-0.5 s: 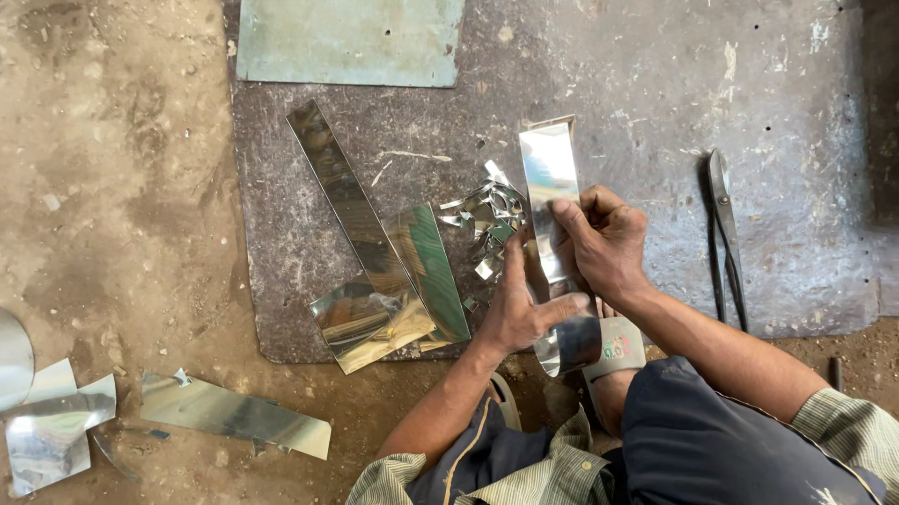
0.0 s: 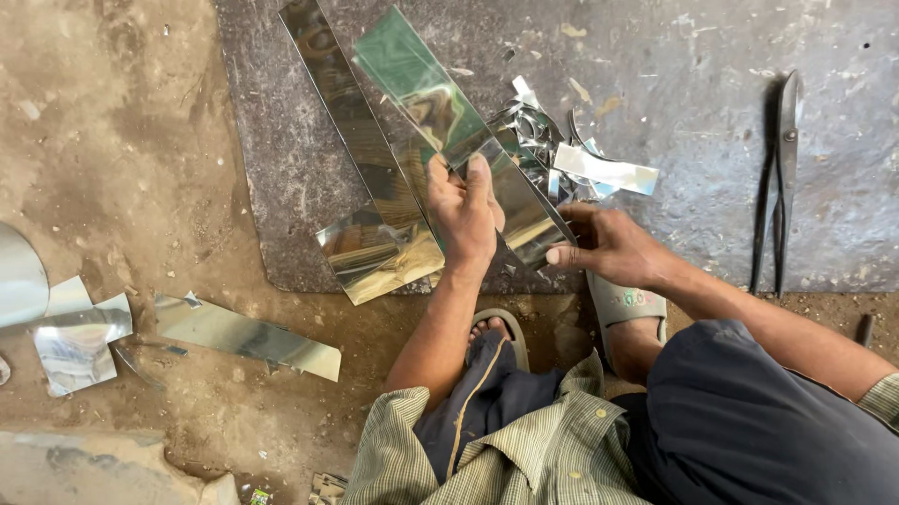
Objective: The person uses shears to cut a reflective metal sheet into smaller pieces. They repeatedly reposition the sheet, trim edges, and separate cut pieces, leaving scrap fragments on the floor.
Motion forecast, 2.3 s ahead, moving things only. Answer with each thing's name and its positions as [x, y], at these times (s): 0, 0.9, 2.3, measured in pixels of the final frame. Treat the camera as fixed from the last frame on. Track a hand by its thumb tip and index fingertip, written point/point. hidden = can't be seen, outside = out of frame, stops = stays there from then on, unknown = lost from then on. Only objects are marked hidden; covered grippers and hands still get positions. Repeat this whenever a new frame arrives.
long shiny metal strip: [464, 137] [403, 173] [344, 293]
left hand: [478, 159]/[469, 152] [420, 175]/[427, 169] [456, 402]/[483, 388]
right hand: [553, 261]/[551, 214] [524, 267]/[527, 246] [608, 304]/[612, 305]

